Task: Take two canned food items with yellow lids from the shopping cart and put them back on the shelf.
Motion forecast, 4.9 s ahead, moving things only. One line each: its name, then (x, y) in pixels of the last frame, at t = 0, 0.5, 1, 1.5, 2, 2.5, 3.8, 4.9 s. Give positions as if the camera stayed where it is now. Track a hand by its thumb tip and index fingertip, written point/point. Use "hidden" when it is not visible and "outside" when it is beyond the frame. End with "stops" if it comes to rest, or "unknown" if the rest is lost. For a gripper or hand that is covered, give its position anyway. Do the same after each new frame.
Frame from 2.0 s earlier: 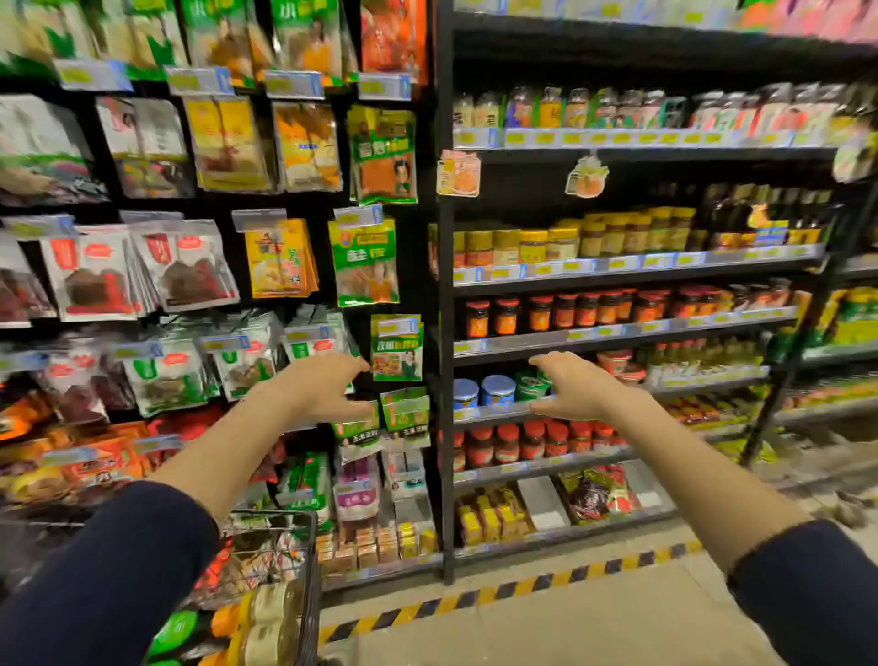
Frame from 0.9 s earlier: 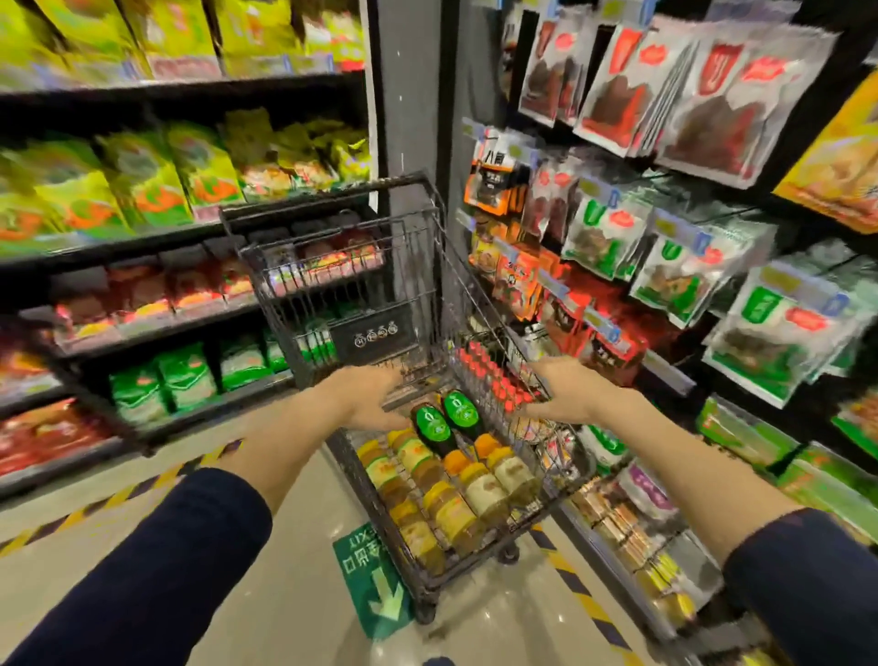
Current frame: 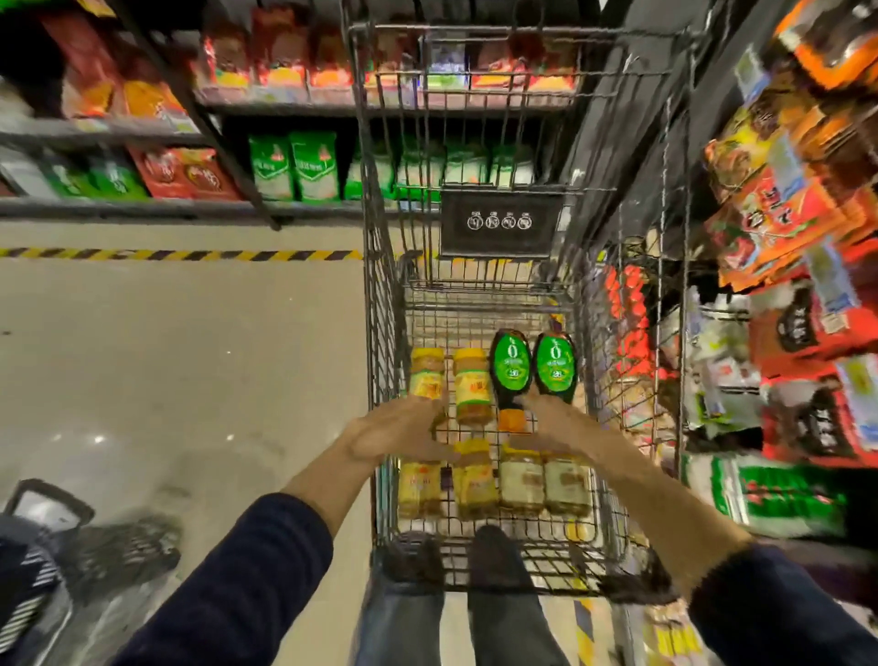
yellow-lidded jar with yellow label: (420, 488) (420, 488) (429, 472) (430, 477) (437, 445) (401, 454) (505, 358) hidden
yellow-lidded jar with yellow label: (473, 478) (473, 478) (473, 478) (473, 479) (478, 478) (464, 480) (581, 341) hidden
left hand: (461, 453)/(444, 416) (453, 482)/(433, 476) (442, 486)/(405, 466) (459, 495)/(444, 482) (460, 466)/(453, 439) (434, 474)/(401, 436) (516, 400)/(498, 331) unknown
right hand: (500, 436)/(514, 404) (497, 463)/(499, 431) (478, 477)/(481, 446) (477, 481)/(481, 446) (470, 490)/(483, 455) (457, 492)/(475, 484) (588, 394)/(587, 347) unknown

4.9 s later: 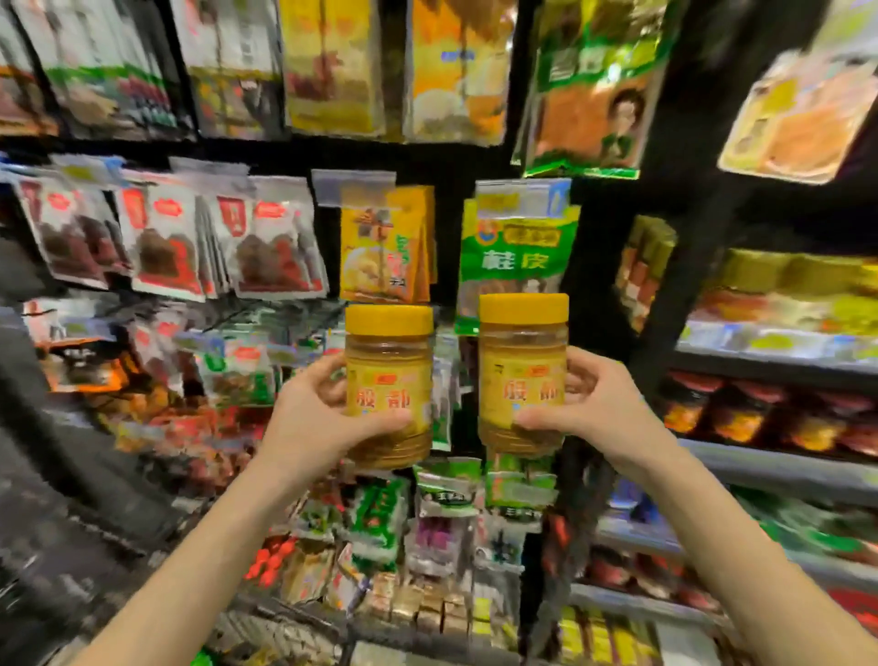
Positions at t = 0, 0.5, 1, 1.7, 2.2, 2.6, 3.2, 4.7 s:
yellow-lidded jar with yellow label: (388, 386) (807, 404) outside outside outside outside outside outside
yellow-lidded jar with yellow label: (523, 373) outside outside outside outside outside outside outside
left hand: (399, 426)/(369, 366) (866, 466)/(756, 362) outside outside outside outside outside outside
right hand: (499, 435)/(511, 366) outside outside outside outside outside outside outside

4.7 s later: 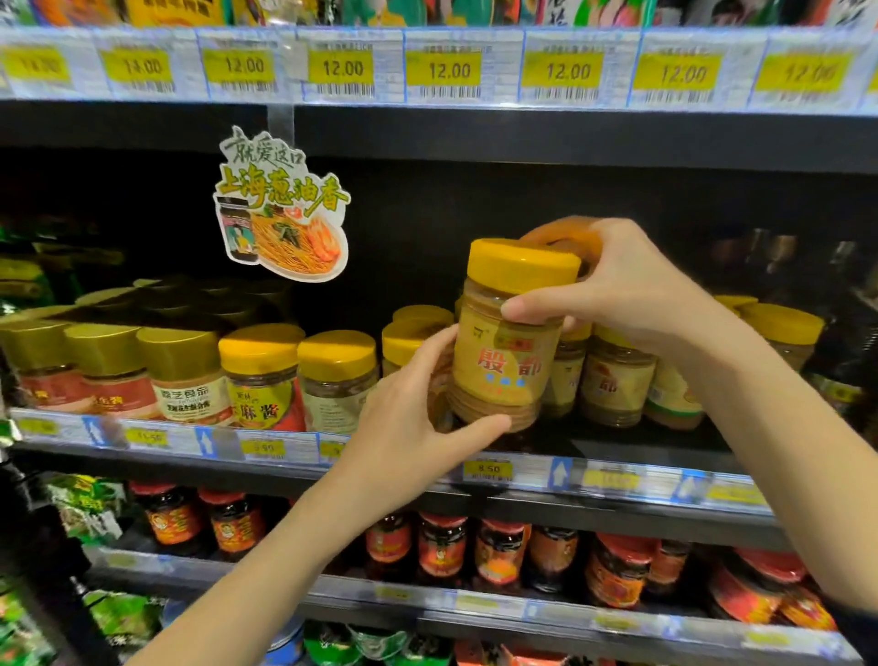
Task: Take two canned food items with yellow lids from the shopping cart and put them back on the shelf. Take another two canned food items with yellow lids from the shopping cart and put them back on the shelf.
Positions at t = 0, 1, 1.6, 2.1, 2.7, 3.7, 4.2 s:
yellow-lidded jar with yellow label: (509, 336) (500, 388) (496, 387) (490, 416) hidden hidden hidden
left hand: (513, 423)/(475, 325) (388, 497)/(384, 442) (388, 503)/(379, 444) (319, 571)/(300, 485) outside outside outside
right hand: (511, 304)/(503, 236) (486, 376)/(503, 314) (487, 373)/(507, 307) (451, 461)/(438, 373) outside outside outside

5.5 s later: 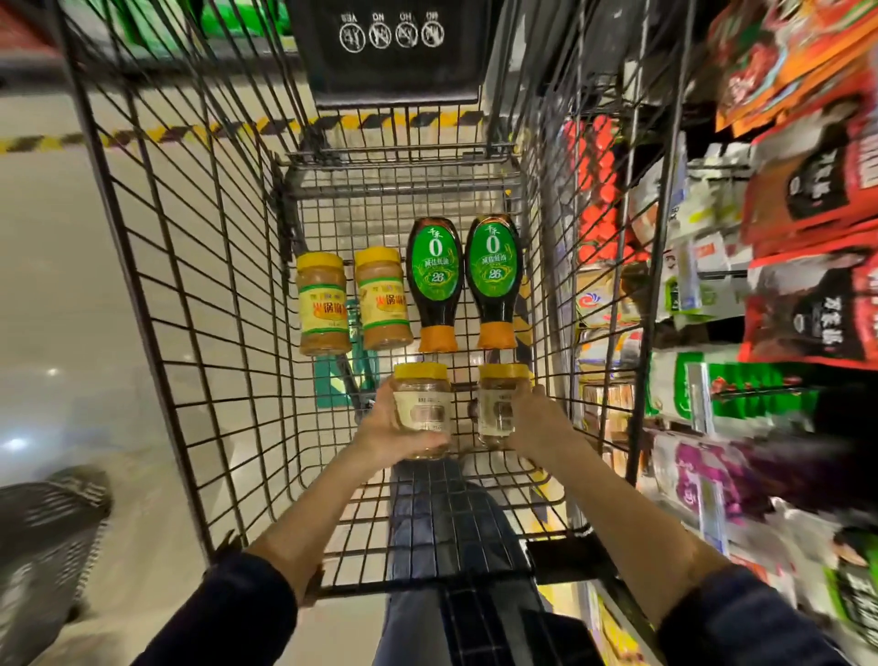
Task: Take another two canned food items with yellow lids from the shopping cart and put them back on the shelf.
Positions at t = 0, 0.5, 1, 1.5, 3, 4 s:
yellow-lidded jar with cream label: (421, 408) (389, 402) (379, 402) (355, 405) hidden hidden
yellow-lidded jar with cream label: (503, 404) (492, 405) (484, 408) (493, 382) hidden hidden
left hand: (447, 443)/(409, 383) (421, 444)/(384, 375) (409, 441)/(370, 371) (400, 465)/(338, 360) unknown
right hand: (510, 433)/(521, 386) (474, 434)/(506, 387) (462, 434)/(497, 386) (485, 453)/(500, 339) unknown

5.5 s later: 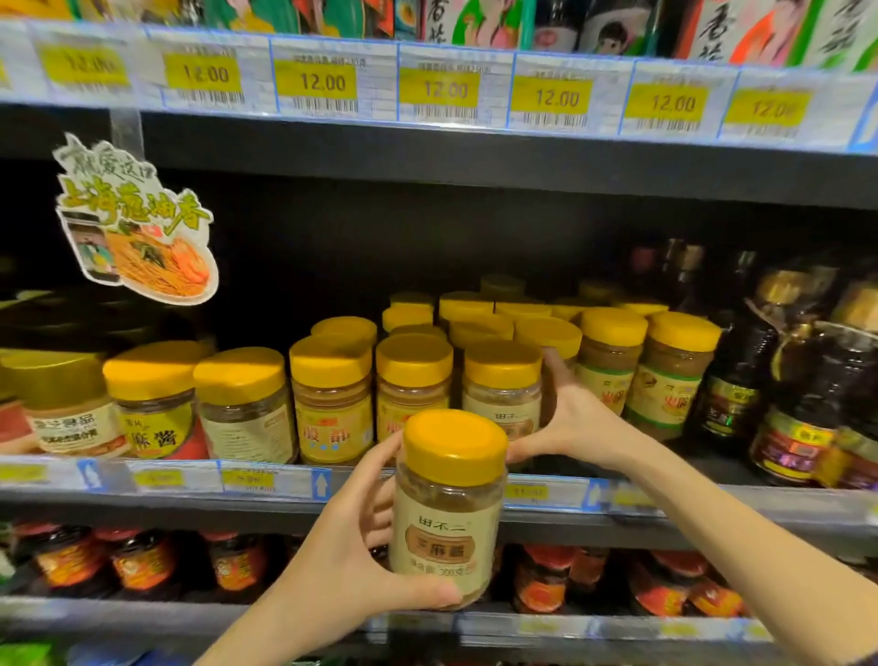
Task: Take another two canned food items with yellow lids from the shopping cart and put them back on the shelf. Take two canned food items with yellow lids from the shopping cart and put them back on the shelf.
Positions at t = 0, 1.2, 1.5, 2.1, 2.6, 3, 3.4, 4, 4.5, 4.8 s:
yellow-lidded jar with cream label: (447, 508) (506, 464) (607, 413) (643, 386) (598, 414) (586, 416) (584, 417) (585, 421) (519, 473) hidden
yellow-lidded jar with cream label: (502, 394) (494, 411) (494, 411) (494, 411) (494, 411) (494, 411) (494, 411) (494, 411) (494, 411) hidden
left hand: (472, 603)/(424, 420) (526, 559)/(477, 390) (625, 497)/(572, 356) (634, 464)/(585, 343) (480, 518)/(455, 441) (484, 520)/(459, 442) (481, 520)/(452, 456) (469, 530)/(455, 441) outside/(20, 662) outside
right hand: (497, 454)/(511, 346) (560, 374)/(541, 334) (609, 399)/(558, 324) (644, 367)/(596, 299) (589, 416)/(573, 342) (574, 415)/(572, 344) (569, 415)/(568, 346) (572, 428)/(564, 343) outside/(167, 548) outside

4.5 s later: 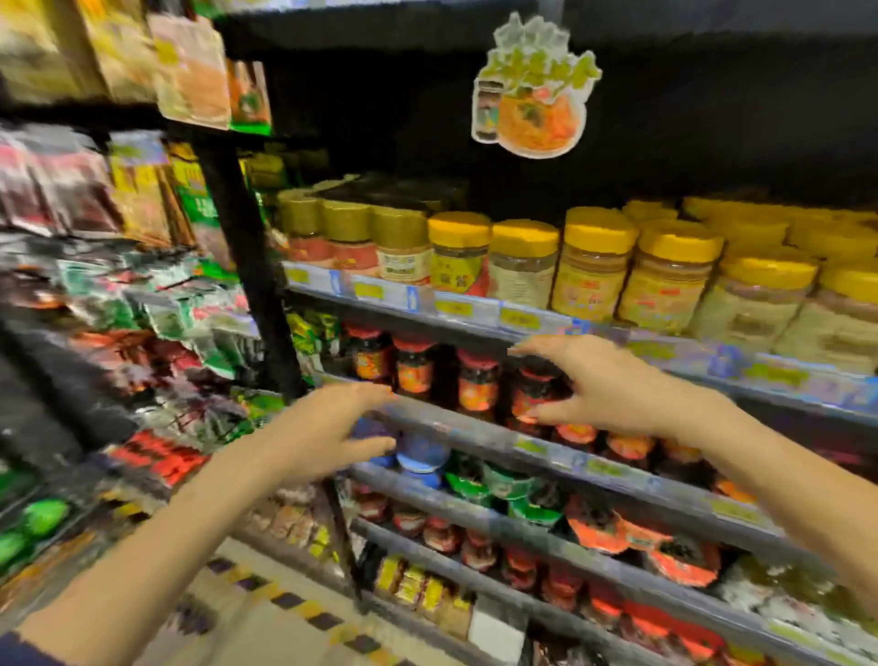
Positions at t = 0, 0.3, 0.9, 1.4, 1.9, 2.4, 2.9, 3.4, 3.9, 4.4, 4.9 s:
left hand: (393, 441)/(401, 388) (172, 521)/(171, 478) outside outside outside outside outside outside outside outside outside
right hand: (509, 414)/(489, 341) (316, 453)/(304, 391) outside outside outside outside outside outside outside outside outside

